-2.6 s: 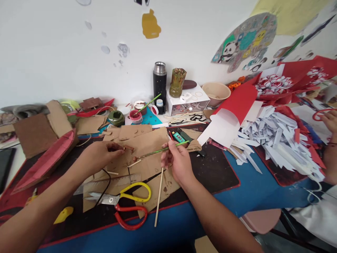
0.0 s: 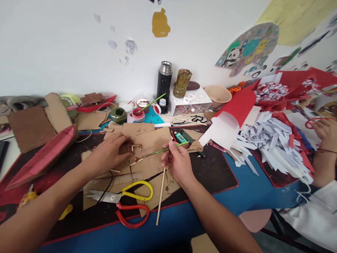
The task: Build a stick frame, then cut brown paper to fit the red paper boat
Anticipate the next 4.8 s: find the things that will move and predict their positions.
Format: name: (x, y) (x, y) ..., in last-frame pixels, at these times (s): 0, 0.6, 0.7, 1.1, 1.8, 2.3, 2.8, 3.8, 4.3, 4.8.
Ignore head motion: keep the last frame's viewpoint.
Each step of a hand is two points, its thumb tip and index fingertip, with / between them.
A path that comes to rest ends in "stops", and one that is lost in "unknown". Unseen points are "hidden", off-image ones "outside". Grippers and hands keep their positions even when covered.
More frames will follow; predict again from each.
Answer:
small wooden stick frame: (136, 147) (136, 147) (136, 147) (135, 151) (134, 152) (134, 152) (134, 154) (132, 151) stops
left hand: (132, 152)/(131, 146) (133, 152)/(131, 148) (132, 152)/(131, 148) (133, 154)/(130, 151) (130, 157)/(128, 153) (131, 156)/(128, 153) (131, 158)/(130, 155) (127, 157)/(124, 155) (127, 160)/(122, 158) (126, 157)/(121, 155)
right hand: (170, 139)/(163, 148) (169, 139)/(163, 148) (169, 139)/(163, 148) (167, 139)/(162, 148) (167, 138)/(161, 147) (166, 139)/(160, 149) (166, 138)/(160, 147) (168, 139)/(162, 148) (157, 151)/(150, 156) (159, 152)/(151, 158)

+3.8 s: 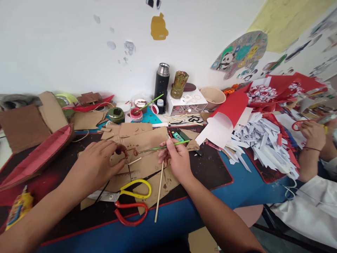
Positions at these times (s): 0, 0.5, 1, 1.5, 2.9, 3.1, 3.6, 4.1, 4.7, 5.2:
green-handled paintbrush: (162, 148) (157, 153) (158, 154) (158, 154) (164, 151) (164, 151) (164, 151) (165, 150) (163, 151) (165, 149)
small wooden stick frame: (131, 150) (129, 153) (128, 151) (127, 152) (125, 153) (125, 154) (126, 155) (124, 153) (122, 151) (126, 150)
right hand: (166, 138)/(160, 147) (156, 149)/(148, 155) (157, 150)/(150, 156) (158, 149)/(150, 155) (162, 147)/(154, 153) (162, 146)/(154, 152) (162, 146)/(154, 153) (164, 145)/(155, 152) (163, 145)/(154, 152) (172, 141)/(161, 149)

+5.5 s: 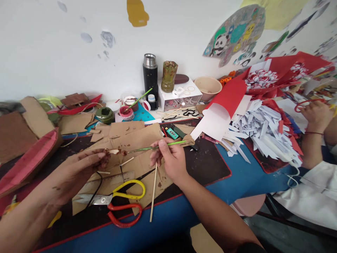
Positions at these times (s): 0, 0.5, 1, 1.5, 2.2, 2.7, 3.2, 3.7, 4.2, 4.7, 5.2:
small wooden stick frame: (113, 151) (115, 151) (116, 151) (119, 155) (124, 154) (121, 155) (121, 154) (118, 152) (90, 139) (71, 138) (80, 139)
left hand: (110, 155)/(111, 154) (111, 156)/(111, 153) (113, 154)/(111, 153) (116, 158)/(112, 157) (121, 160)/(117, 157) (117, 157)/(119, 155) (118, 159)/(116, 155) (116, 158)/(113, 156) (88, 144)/(84, 143) (71, 140)/(65, 141) (77, 141)/(72, 141)
right hand: (160, 139)/(151, 148) (159, 138)/(152, 147) (165, 135)/(155, 144) (150, 143)/(142, 151) (162, 137)/(153, 146) (159, 135)/(150, 145) (157, 137)/(148, 146) (159, 137)/(151, 146) (168, 135)/(160, 143) (164, 136)/(158, 145) (163, 136)/(156, 145)

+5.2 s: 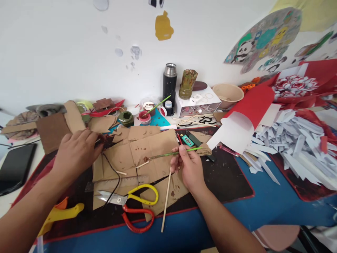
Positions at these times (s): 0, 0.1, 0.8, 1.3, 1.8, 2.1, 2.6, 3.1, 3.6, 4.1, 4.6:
small wooden stick frame: (105, 139) (106, 139) (119, 133) (120, 134) (121, 135) (121, 135) (120, 135) (116, 134) (115, 136) (116, 134) (116, 132)
left hand: (103, 140)/(99, 140) (103, 140)/(99, 141) (119, 135)/(116, 134) (120, 134)/(117, 135) (120, 138)/(118, 136) (121, 136)/(119, 136) (120, 136)/(118, 133) (119, 136)/(116, 130) (114, 139)/(111, 132) (115, 138)/(113, 132) (116, 136)/(116, 129)
right hand: (181, 144)/(173, 152) (180, 145)/(172, 153) (180, 144)/(172, 153) (178, 145)/(170, 154) (177, 145)/(169, 154) (176, 145)/(168, 154) (175, 145)/(168, 155) stops

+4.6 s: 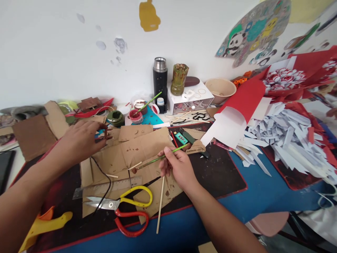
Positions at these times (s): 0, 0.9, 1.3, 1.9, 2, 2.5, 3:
small wooden stick frame: (105, 133) (108, 135) (103, 139) (104, 140) (104, 140) (105, 140) (101, 143)
left hand: (105, 138)/(105, 130) (115, 136)/(114, 129) (103, 137)/(101, 136) (108, 140)/(106, 138) (108, 139)/(107, 138) (108, 139)/(108, 138) (102, 142)/(102, 141)

